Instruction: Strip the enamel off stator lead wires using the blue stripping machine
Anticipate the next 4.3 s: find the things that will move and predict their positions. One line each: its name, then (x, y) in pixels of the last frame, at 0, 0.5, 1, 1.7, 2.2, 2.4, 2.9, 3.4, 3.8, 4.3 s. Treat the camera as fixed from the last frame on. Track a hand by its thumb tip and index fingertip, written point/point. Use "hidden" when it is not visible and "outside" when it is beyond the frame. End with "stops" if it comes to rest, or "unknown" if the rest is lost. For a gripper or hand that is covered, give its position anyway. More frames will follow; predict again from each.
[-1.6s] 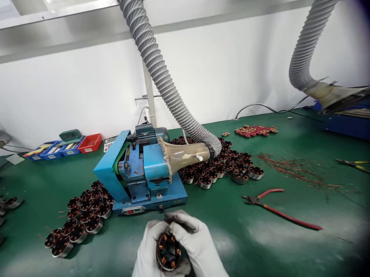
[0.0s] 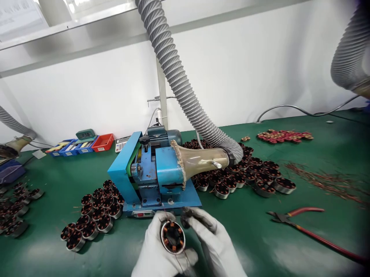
copper-wound stator: (173, 237) (176, 259) (175, 252) (172, 202) (172, 200) (172, 202) (170, 241) (171, 219) (171, 207) (174, 201)
left hand: (187, 239)/(175, 217) (190, 260)/(175, 227) (182, 252)/(174, 227) (179, 204)/(173, 190) (180, 202)/(172, 188) (182, 207)/(173, 193) (179, 246)/(169, 219) unknown
right hand: (188, 220)/(182, 213) (215, 214)/(207, 217) (208, 199)/(202, 199) (175, 194)/(168, 193) (176, 190)/(168, 193) (177, 197)/(169, 199) (198, 203)/(197, 212) (190, 195)/(188, 193) (169, 196)/(166, 194) (173, 191)/(170, 189)

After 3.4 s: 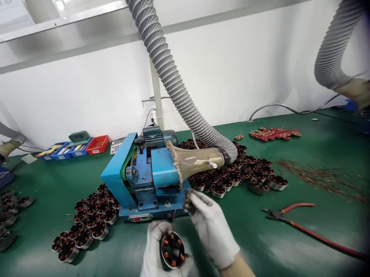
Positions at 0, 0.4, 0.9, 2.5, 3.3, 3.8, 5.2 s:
copper-wound stator: (168, 223) (168, 210) (171, 204) outside stops
copper-wound stator: (68, 252) (68, 252) (68, 252) outside (155, 247) (169, 272) (171, 201)
right hand: (186, 197)/(185, 196) (166, 199)/(163, 197) (170, 194)/(166, 192) unknown

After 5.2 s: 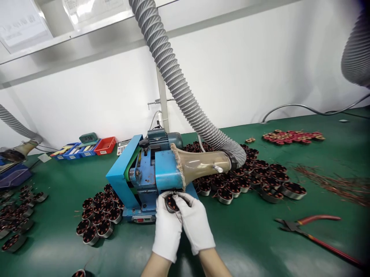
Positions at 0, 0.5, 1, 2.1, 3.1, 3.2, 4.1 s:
copper-wound stator: (172, 203) (176, 248) hidden (172, 206) (176, 254) (177, 256) (174, 205)
left hand: (179, 203)/(172, 194) (190, 252)/(178, 228) unknown
right hand: (175, 195)/(170, 195) (196, 234)/(189, 220) (221, 231)/(214, 234) (174, 199)/(168, 198) (174, 228)/(173, 221) (171, 224)/(172, 222) (173, 195)/(171, 195)

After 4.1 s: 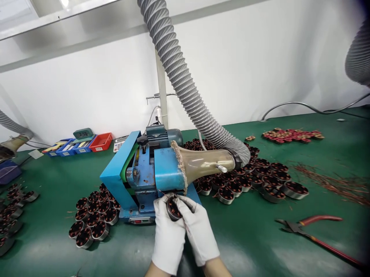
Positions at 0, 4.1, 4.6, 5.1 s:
copper-wound stator: hidden (85, 276) (153, 260) outside
left hand: (178, 210)/(173, 197) (50, 246)/(61, 233) outside/(139, 241) unknown
right hand: (174, 198)/(171, 197) outside outside/(149, 271) (183, 262)/(183, 257)

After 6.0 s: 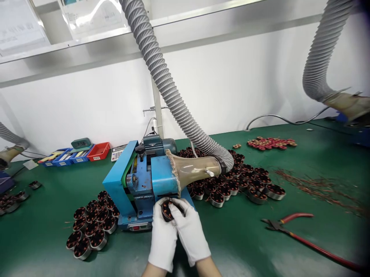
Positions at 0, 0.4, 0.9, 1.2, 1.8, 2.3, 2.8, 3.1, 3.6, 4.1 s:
copper-wound stator: (169, 210) (169, 211) (166, 250) (179, 276) (177, 269) (168, 215) (169, 210) (176, 251) (179, 259) (169, 217)
left hand: (177, 212)/(169, 200) (177, 217)/(169, 204) (180, 254)/(169, 230) unknown
right hand: (171, 204)/(167, 201) (171, 209)/(167, 207) (182, 260)/(178, 244) (191, 235)/(192, 244) (203, 213)/(199, 213) (172, 205)/(165, 203) (173, 205)/(166, 205) (182, 231)/(183, 242) (179, 216)/(178, 215) (169, 209)/(167, 205)

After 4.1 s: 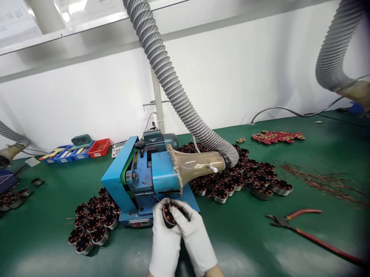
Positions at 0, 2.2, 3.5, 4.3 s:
copper-wound stator: (84, 245) (99, 271) outside (170, 207)
left hand: (174, 216)/(167, 202) outside/(101, 274) outside/(187, 259) (175, 210)/(168, 196)
right hand: (170, 207)/(167, 202) (154, 269)/(152, 267) (195, 225)/(195, 224) (171, 199)/(167, 197)

